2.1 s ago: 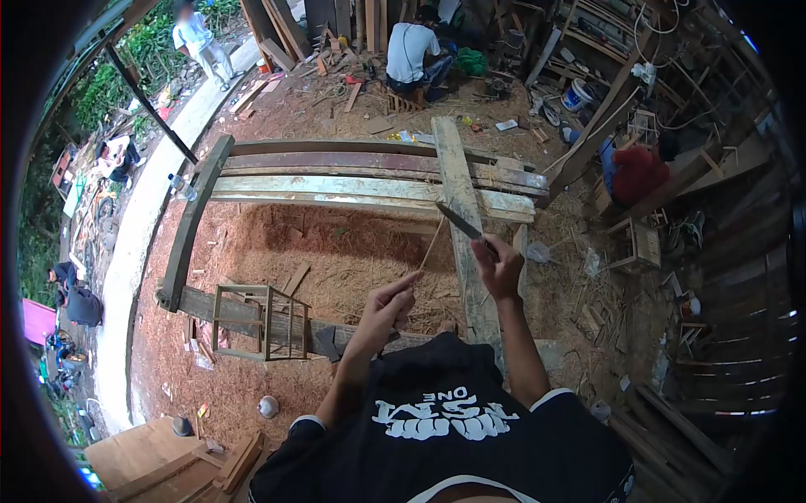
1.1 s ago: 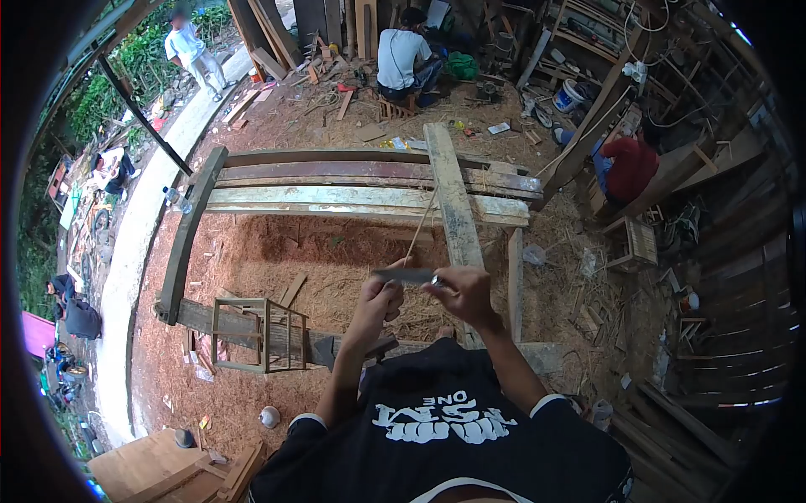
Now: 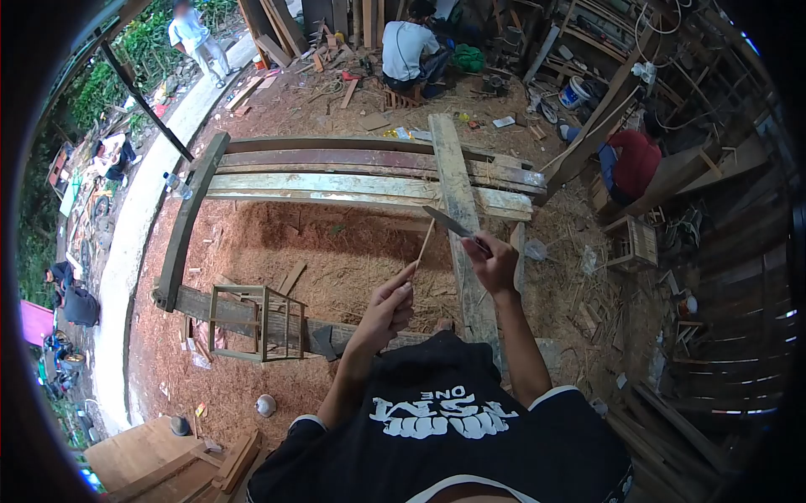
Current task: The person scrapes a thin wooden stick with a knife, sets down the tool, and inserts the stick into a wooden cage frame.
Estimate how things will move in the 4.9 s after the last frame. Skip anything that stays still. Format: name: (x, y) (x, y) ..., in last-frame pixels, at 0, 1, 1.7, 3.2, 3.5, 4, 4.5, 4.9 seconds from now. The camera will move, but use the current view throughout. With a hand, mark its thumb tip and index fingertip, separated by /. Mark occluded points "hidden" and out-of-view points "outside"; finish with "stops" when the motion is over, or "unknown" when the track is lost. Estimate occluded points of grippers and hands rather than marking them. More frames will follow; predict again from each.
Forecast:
knife with dark handle: (458, 229) (427, 277) (454, 244) (440, 241) (435, 265) (458, 239) (443, 253) (468, 232)
thin wooden stick: (426, 241) (434, 246) (428, 245) (435, 226) (434, 224) (440, 240) (434, 253) (416, 233)
left hand: (408, 288)/(414, 266) (409, 297)/(416, 275) (403, 297)/(412, 276) (411, 276)/(421, 264) (408, 276)/(416, 281) (416, 288)/(425, 271) (408, 298)/(417, 282) (397, 287)/(400, 265)
right hand: (458, 245)/(471, 248) (436, 277)/(451, 270) (453, 260)/(470, 262) (444, 255)/(459, 250) (439, 278)/(455, 266) (459, 250)/(475, 244) (447, 261)/(464, 252) (471, 246)/(482, 254)

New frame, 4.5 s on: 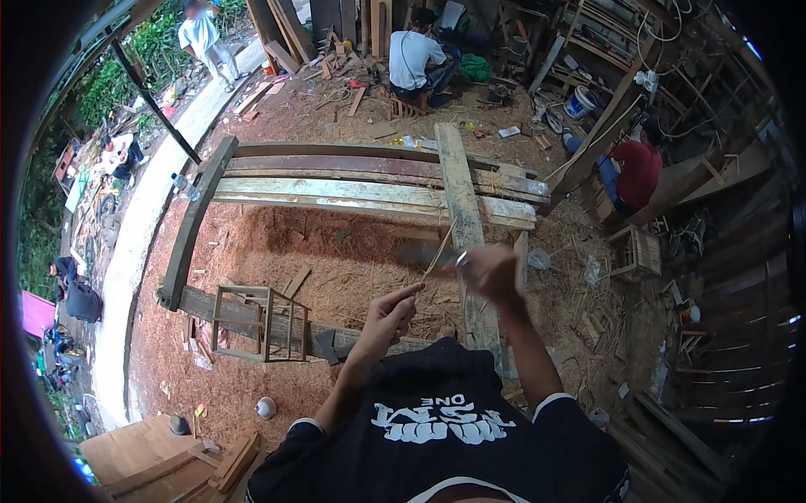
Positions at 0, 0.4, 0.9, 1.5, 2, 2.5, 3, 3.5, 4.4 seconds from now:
knife with dark handle: (446, 257) (470, 237) (453, 254) (460, 249) (446, 265) (434, 276) (464, 246) (442, 268) (448, 261)
thin wooden stick: (437, 257) (419, 237) (421, 231) (438, 240) (436, 245) (441, 250) (427, 243) (430, 231) (432, 252)
left hand: (411, 301)/(420, 285) (400, 289)/(404, 268) (404, 280)/(409, 260) (413, 295)/(426, 288) (413, 291)/(424, 287) (415, 298)/(425, 281) (404, 296)/(413, 279) (407, 281)/(418, 267) (412, 292)/(419, 282)
right hand: (449, 264)/(466, 256) (473, 251)/(484, 260) (456, 269)/(467, 273) (458, 262)/(470, 264) (446, 275)/(464, 270) (444, 274)/(459, 272) (469, 255)/(484, 257) (448, 279)/(462, 280) (449, 273)/(464, 272)

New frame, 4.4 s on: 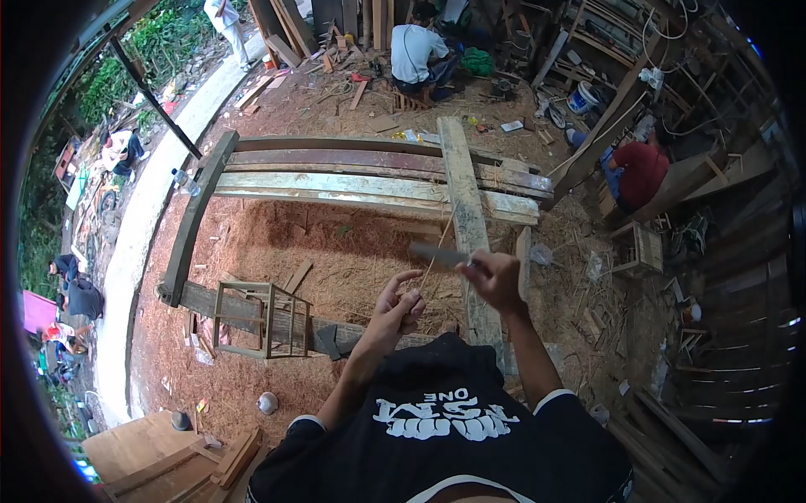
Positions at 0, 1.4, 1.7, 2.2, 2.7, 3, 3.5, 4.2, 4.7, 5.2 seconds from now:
knife with dark handle: (452, 258) (435, 282) (435, 278) (501, 216) (410, 286) (482, 221) (421, 293) (423, 287) (448, 255) (415, 282)
thin wooden stick: (437, 249) (438, 237) (434, 237) (407, 253) (435, 240) (432, 299) (441, 254) (439, 250) (425, 244) (432, 236)
left hand: (416, 290)/(424, 279) (408, 289)/(416, 272) (409, 287)/(416, 269) (382, 297)/(391, 287) (411, 284)/(417, 279) (412, 314)/(422, 308) (415, 296)/(422, 277) (408, 296)/(418, 285) (402, 293)/(411, 279) (407, 284)/(413, 269)
right hand: (454, 270)/(469, 269) (439, 293)/(460, 285) (438, 287)/(461, 277) (499, 225)/(514, 234) (416, 298)/(432, 284) (488, 236)/(498, 240) (425, 303)/(443, 292) (428, 298)/(445, 291) (452, 270)/(467, 269) (430, 298)/(436, 283)

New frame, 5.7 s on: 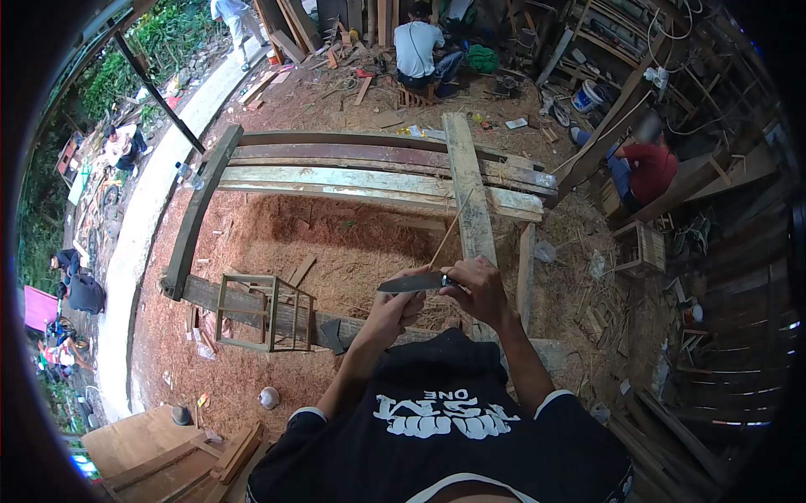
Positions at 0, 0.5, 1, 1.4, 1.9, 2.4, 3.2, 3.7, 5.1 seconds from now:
knife with dark handle: (427, 282) (459, 244) (429, 286) (507, 212) (424, 274) (429, 275) (453, 258) (430, 277) (427, 286)
thin wooden stick: (450, 231) (424, 229) (454, 235) (435, 247) (450, 229) (451, 238) (433, 222) (446, 234) (454, 244)
left hand: (416, 284)/(424, 268) (404, 274)/(411, 259) (417, 288)/(427, 272) (405, 294)/(415, 282) (420, 278)/(430, 266) (421, 285)/(430, 272) (411, 270)/(417, 255) (417, 281)/(427, 262) (420, 285)/(431, 269)
right hand: (439, 292)/(446, 274) (470, 259)/(476, 252) (442, 297)/(449, 277) (510, 222)/(515, 220) (436, 288)/(444, 276) (440, 284)/(453, 272) (462, 273)/(470, 266) (438, 288)/(447, 277) (436, 297)/(449, 279)

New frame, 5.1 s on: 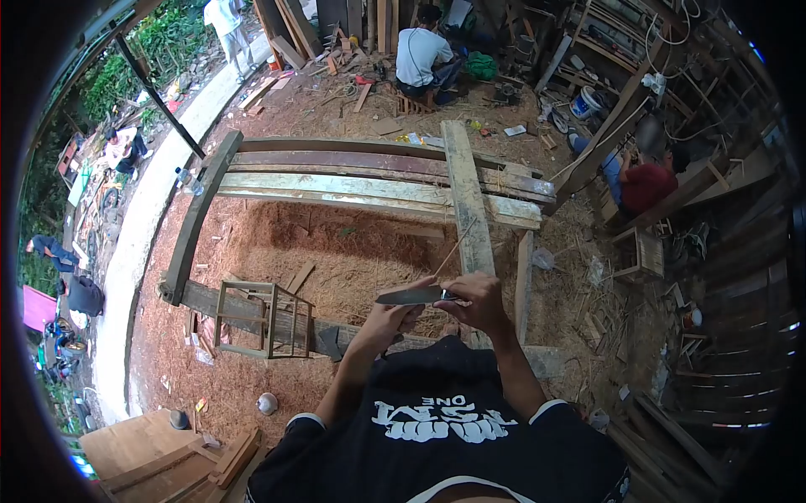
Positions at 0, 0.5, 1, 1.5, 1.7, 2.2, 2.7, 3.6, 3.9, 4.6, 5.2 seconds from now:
knife with dark handle: (424, 296) (497, 233) (462, 252) (449, 274) (436, 289) (440, 291) (462, 256) (412, 290) (414, 298) (495, 232) (425, 283)
thin wooden stick: (451, 254) (436, 259) (440, 255) (445, 254) (449, 263) (449, 266) (446, 272) (436, 240) (441, 251) (431, 256) (446, 250)
left hand: (418, 295)/(428, 278) (406, 306)/(416, 291) (415, 297)/(425, 282) (419, 294)/(430, 280) (420, 302)/(430, 288) (419, 304)/(428, 289) (420, 304)/(428, 288) (414, 291)/(419, 272) (413, 298)/(422, 280) (407, 300)/(418, 286) (422, 287)/(429, 276)
right hand: (433, 306)/(446, 289) (502, 247)/(513, 245) (465, 270)/(477, 265) (457, 282)/(474, 275) (447, 296)/(464, 285) (452, 297)/(466, 286) (472, 264)/(483, 264) (422, 303)/(436, 293) (422, 310)/(438, 295) (504, 245)/(514, 246) (433, 296)/(446, 286)

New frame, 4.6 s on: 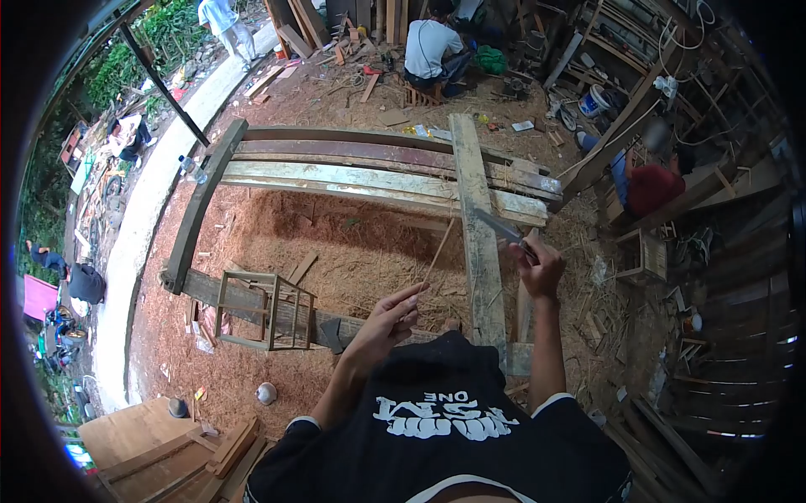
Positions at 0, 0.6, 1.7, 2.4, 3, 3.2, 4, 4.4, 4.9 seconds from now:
knife with dark handle: (504, 230) (431, 281) (474, 256) (439, 287) (473, 263) (473, 261) (458, 231) (503, 203) (501, 211)
thin wooden stick: (438, 253) (453, 247) (446, 245) (456, 251) (422, 231) (403, 237) (431, 294) (462, 262) (468, 251)
left hand: (413, 297)/(424, 283) (428, 284)/(435, 273) (419, 286)/(427, 272) (424, 294)/(433, 284) (401, 277)/(412, 266) (401, 268)/(408, 263) (439, 276)/(444, 264) (443, 286)/(453, 270) (444, 281)/(456, 270)
right hand: (512, 244)/(522, 245) (439, 294)/(453, 284) (479, 270)/(491, 269) (443, 297)/(460, 287) (477, 276)/(487, 270) (482, 279)/(489, 264) (454, 253)/(448, 251) (485, 228)/(484, 222) (487, 231)/(485, 221)

